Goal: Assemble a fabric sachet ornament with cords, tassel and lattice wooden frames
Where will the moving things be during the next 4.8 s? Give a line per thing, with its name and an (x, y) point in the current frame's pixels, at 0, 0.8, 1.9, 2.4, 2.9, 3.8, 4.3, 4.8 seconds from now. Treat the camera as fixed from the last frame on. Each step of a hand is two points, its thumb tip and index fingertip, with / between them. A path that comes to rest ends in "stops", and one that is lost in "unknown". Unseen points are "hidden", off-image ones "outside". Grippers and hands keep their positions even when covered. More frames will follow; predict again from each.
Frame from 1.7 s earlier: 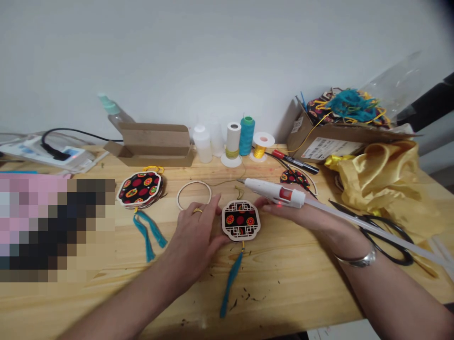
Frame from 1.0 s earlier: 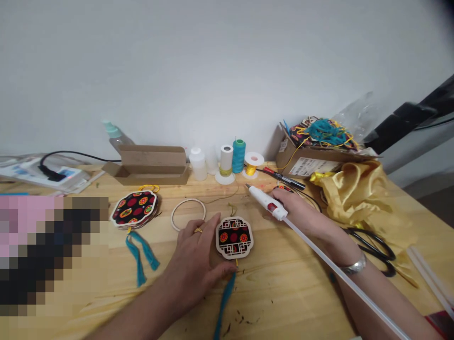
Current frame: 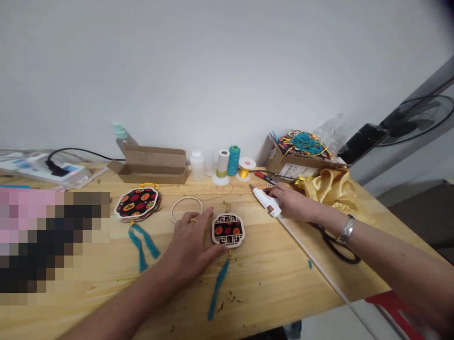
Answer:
left hand: (223, 242)/(211, 209) (220, 250)/(214, 211) (213, 239)/(217, 207) stops
right hand: (275, 205)/(267, 198) (234, 211)/(232, 217) (239, 244)/(230, 218) (240, 243)/(231, 223) (239, 242)/(232, 223) (238, 243)/(229, 221) stops

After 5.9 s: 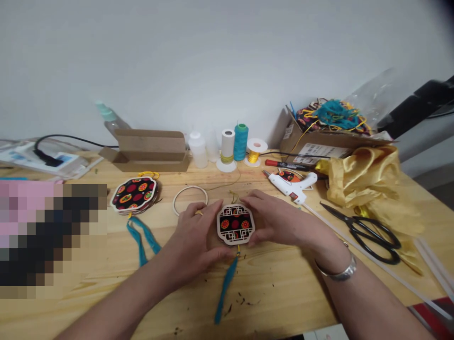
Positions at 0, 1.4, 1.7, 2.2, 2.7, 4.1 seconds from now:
lattice-framed sachet ornament with teal tassel: (236, 224) (233, 220) (232, 222) (232, 222) (231, 228) (223, 216)
left hand: (229, 248)/(223, 203) (225, 225)/(226, 207) (221, 224)/(228, 217) (222, 225)/(231, 221) (219, 213)/(228, 230) (221, 217)/(224, 219)
right hand: (249, 244)/(237, 212) (242, 206)/(237, 217) (240, 208)/(235, 216) (241, 208)/(238, 217) (239, 211)/(234, 221) (237, 214)/(228, 211)

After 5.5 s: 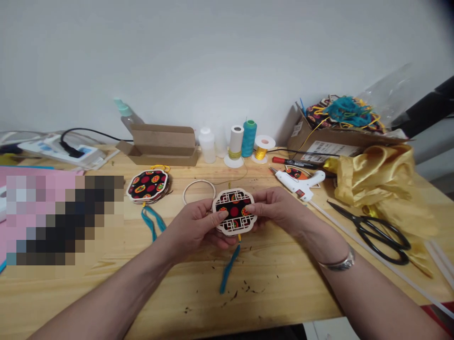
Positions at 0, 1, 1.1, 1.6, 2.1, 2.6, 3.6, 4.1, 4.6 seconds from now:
lattice-framed sachet ornament with teal tassel: (234, 212) (234, 212) (234, 213) (234, 212) (234, 211) (233, 215) (239, 223) (236, 228) (235, 229)
left hand: (232, 212)/(234, 210) (234, 221)/(236, 212) (234, 221)/(236, 213) (234, 222)/(237, 214) (234, 220)/(237, 212) (235, 222)/(237, 211) (235, 228)/(242, 216) (228, 212)/(235, 215) (229, 215)/(236, 217)
right hand: (246, 208)/(238, 210) (245, 209)/(244, 213) (245, 209)/(244, 213) (245, 209)/(245, 214) (242, 207)/(245, 212) (247, 200)/(240, 207) (244, 205)/(247, 213) (241, 212)/(247, 221) (241, 214)/(248, 221)

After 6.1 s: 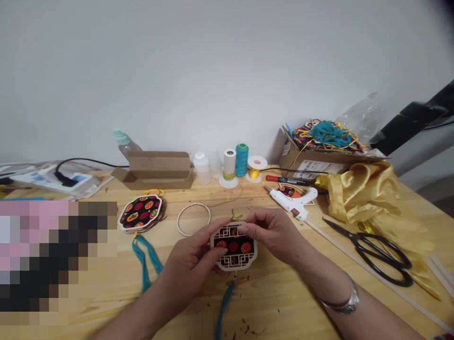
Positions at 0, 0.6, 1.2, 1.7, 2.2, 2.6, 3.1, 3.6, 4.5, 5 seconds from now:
lattice-framed sachet ornament with teal tassel: (233, 246) (232, 244) (231, 244) (226, 248) (220, 256) (216, 242) (224, 243) stops
left hand: (225, 246)/(228, 218) (221, 247)/(225, 219) (221, 243)/(218, 211) (204, 234)/(223, 221) (210, 230)/(232, 229) (205, 224)/(231, 224) (234, 253)/(236, 223) (211, 248)/(227, 227) (221, 259)/(225, 231) (221, 261)/(224, 229)
right hand: (239, 228)/(240, 232) (245, 229)/(238, 230) (243, 226)/(240, 231) (239, 226)/(238, 234) (235, 231)/(228, 236) (218, 267)/(233, 211) (214, 274)/(231, 212) (214, 272)/(227, 216) stops

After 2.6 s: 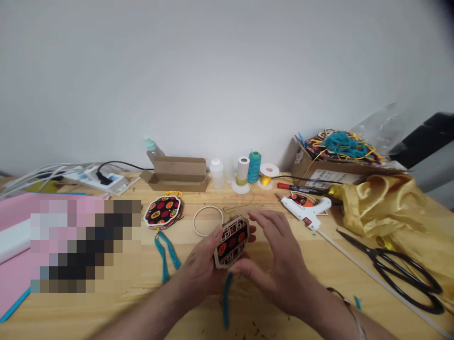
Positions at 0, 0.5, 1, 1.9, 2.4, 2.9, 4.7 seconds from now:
lattice-framed sachet ornament with teal tassel: (232, 242) (239, 244) (235, 244) (235, 244) (235, 245) (236, 245) (238, 250)
left hand: (222, 224)/(245, 226) (248, 254)/(250, 226) (226, 247)/(240, 230) (235, 260)/(238, 233) (234, 261)/(237, 231) (233, 259)/(237, 232) (232, 243)/(246, 238)
right hand: (234, 265)/(248, 214) (230, 271)/(246, 215) (229, 270)/(242, 219) (228, 267)/(241, 218) (229, 269)/(241, 220) (229, 269)/(241, 220) (225, 273)/(241, 226)

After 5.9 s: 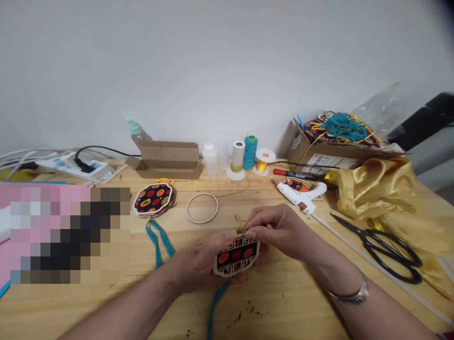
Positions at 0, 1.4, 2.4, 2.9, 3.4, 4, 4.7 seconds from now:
lattice-framed sachet ornament with teal tassel: (236, 254) (242, 215) stops
right hand: (246, 233)/(244, 238) (251, 205)/(250, 205) (237, 243)/(242, 193) (239, 237)/(245, 193) stops

